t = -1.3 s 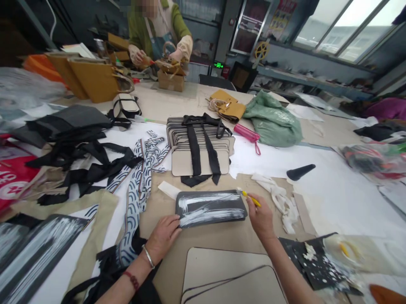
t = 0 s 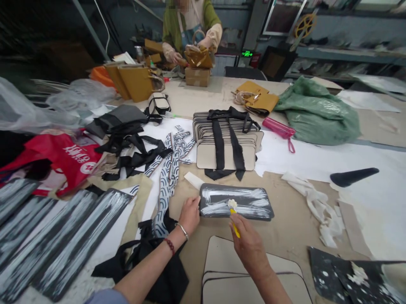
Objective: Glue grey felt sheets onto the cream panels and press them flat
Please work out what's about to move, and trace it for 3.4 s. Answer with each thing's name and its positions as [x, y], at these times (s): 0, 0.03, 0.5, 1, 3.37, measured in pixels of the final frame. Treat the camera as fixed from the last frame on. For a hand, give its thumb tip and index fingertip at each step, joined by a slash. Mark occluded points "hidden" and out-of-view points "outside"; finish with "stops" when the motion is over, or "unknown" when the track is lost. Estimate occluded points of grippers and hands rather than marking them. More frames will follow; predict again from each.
left hand: [195, 208]/[202, 198] [195, 209]/[202, 198] [195, 205]/[203, 198] [203, 204]/[203, 198] unknown

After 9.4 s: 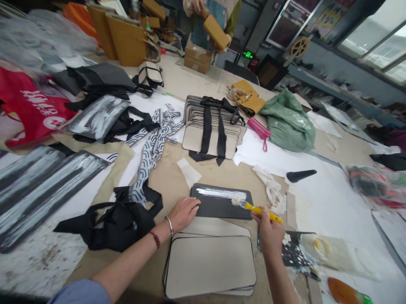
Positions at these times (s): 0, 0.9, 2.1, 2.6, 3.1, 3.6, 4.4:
yellow-handled glue brush: [257, 210] [263, 223] [205, 211] [204, 218] [259, 214] [273, 206] [282, 227]
left hand: [196, 208]/[201, 205] [193, 216]/[198, 210] [195, 213]/[194, 213] stops
right hand: [263, 207]/[258, 209] [260, 225]/[259, 219] [205, 220]/[201, 211] [205, 222]/[200, 214] [263, 215]/[259, 213] [281, 205]/[275, 206] [287, 226]/[282, 226]

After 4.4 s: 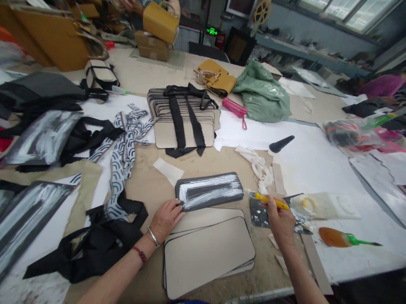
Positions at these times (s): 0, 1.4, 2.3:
yellow-handled glue brush: [268, 199] [258, 205] [220, 214]
left hand: [183, 212]/[183, 210] [183, 212]/[183, 210] [173, 194]/[179, 186]
right hand: [270, 198]/[268, 198] [264, 202]/[260, 202] [222, 223]/[216, 214]

